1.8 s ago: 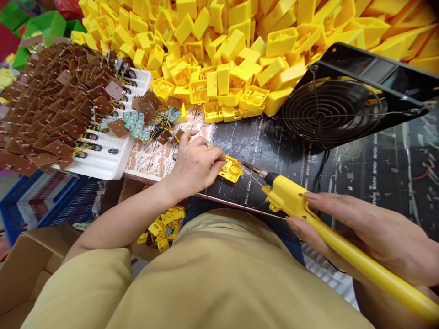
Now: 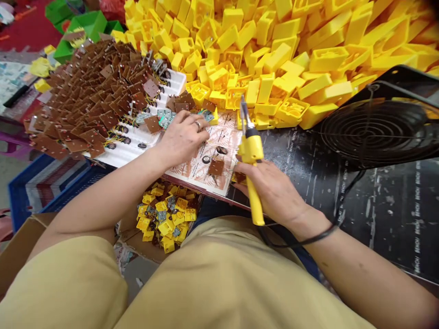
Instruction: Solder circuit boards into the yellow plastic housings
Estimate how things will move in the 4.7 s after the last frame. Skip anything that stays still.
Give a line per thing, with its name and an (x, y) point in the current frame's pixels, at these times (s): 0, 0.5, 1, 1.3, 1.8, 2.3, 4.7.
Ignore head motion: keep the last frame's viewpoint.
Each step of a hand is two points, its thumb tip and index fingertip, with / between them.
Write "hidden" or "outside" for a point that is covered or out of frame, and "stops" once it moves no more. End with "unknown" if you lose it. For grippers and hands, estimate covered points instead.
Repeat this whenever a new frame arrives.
yellow soldering gun: (252, 154) (385, 172) (341, 99) (305, 108) (315, 152) (320, 167) (310, 222)
yellow plastic housing: (269, 181) (280, 189) hidden hidden hidden hidden hidden
yellow plastic housing: hidden hidden hidden (253, 150) (246, 174) (254, 181) (254, 181)
yellow plastic housing: hidden hidden hidden (278, 135) (284, 169) (280, 186) (288, 184)
brown circuit board with wires: (216, 167) (265, 188) hidden hidden hidden hidden hidden
left hand: (203, 139)/(208, 141) (258, 200)/(273, 174) (219, 168)/(221, 156) (242, 150)/(241, 145) (249, 186)/(254, 155) (222, 132)/(217, 120) (238, 182)/(240, 184)
right hand: (237, 177)/(234, 170) (294, 210)/(322, 181) (295, 142)/(298, 126) (284, 142)/(275, 134) (279, 185)/(287, 168) (278, 200)/(285, 182) (319, 241)/(327, 240)

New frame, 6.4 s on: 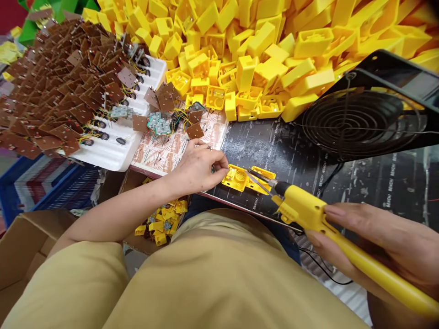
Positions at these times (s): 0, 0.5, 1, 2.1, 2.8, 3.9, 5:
yellow soldering gun: (304, 208) (320, 193) (337, 176) (275, 161) (306, 160) (380, 165) (279, 162)
yellow plastic housing: (261, 180) (261, 180) (261, 180) (244, 179) (246, 180) (246, 180) (244, 176)
brown circuit board with wires: hidden hidden hidden hidden (180, 33) (271, 192) hidden
left hand: (225, 169)/(223, 172) (223, 172)/(222, 174) (223, 172)/(223, 174) (175, 72)/(163, 79) outside (271, 171)/(254, 172) (226, 169)/(227, 173)

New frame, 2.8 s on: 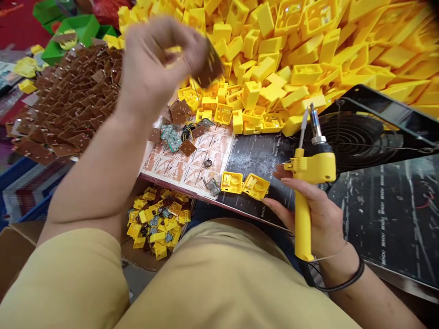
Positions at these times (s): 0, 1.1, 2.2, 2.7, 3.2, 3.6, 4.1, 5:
yellow soldering gun: (312, 169) (378, 173) (286, 171) (296, 192) (307, 217) (311, 216) (323, 216) (308, 215)
brown circuit board with wires: (208, 64) (286, 197) hidden hidden hidden (225, 180) stops
left hand: (222, 31)/(217, 36) (287, 178)/(268, 179) (236, 178)/(237, 181) (241, 176)/(241, 178) (244, 176)/(243, 177) stops
right hand: (264, 199)/(282, 178) (292, 207)/(321, 198) (262, 198)/(267, 185) unknown

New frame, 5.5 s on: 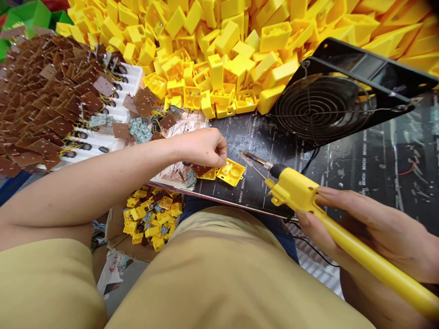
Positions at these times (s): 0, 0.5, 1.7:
yellow soldering gun: (296, 191) (330, 179) (254, 141)
left hand: (218, 164)/(218, 167) (219, 165)/(218, 167) (226, 164)/(228, 162)
right hand: (296, 210)/(313, 188) (289, 215)/(286, 198) (238, 167)/(234, 161)

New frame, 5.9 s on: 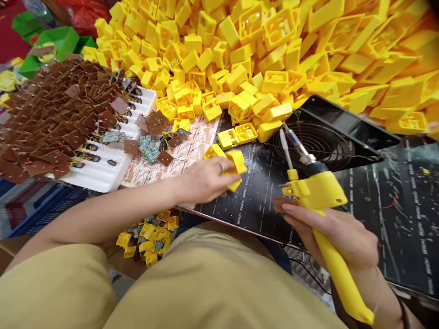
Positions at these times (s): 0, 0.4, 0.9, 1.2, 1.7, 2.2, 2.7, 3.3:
yellow soldering gun: (317, 193) (286, 170) (281, 184) (275, 188) (266, 159) (293, 178) (300, 188) (224, 178)
yellow plastic housing: (214, 154) (200, 184) (204, 189) (206, 192) (202, 193) (212, 196) stops
yellow plastic housing: (233, 181) (226, 194) (228, 198) (217, 208) stops
yellow plastic housing: hidden (258, 184) (255, 206) (252, 211) (238, 214) stops
yellow plastic housing: (236, 161) (225, 167) (225, 167) (225, 167) (225, 167) (273, 192) (276, 207) (275, 205)
brown circuit board with wires: hidden hidden hidden hidden (164, 160) (164, 162) (173, 145) hidden
left hand: (228, 182)/(238, 174) (206, 195)/(212, 176) (224, 206)/(232, 187) (218, 217)/(222, 179) (207, 201)/(202, 179) (165, 159)/(172, 158) (170, 155)/(169, 157) (188, 181)/(183, 181)
right hand: (284, 210)/(277, 205) (251, 201)/(257, 184) (253, 217)/(256, 199) (253, 218)/(256, 203) (242, 197)/(239, 182) (276, 210)/(273, 192) (274, 217)/(275, 200) (204, 212)/(207, 195)

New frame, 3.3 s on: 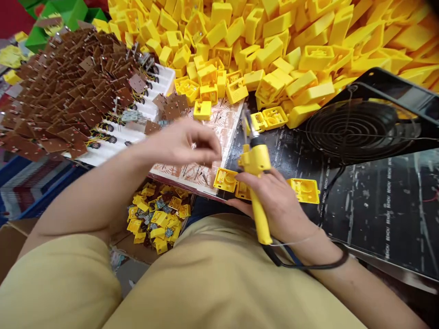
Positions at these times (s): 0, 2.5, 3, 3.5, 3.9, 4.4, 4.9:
yellow soldering gun: (255, 162) (317, 216) (315, 207) (312, 199) (291, 207) (303, 207) (322, 169)
left hand: (221, 161)/(214, 162) (223, 177)/(223, 182) (234, 169)/(233, 167) (225, 172)/(225, 174) (226, 172)/(226, 175) (225, 172)/(225, 176) (217, 142)/(213, 143)
right hand: (230, 198)/(236, 179) (320, 246)/(325, 240) unknown

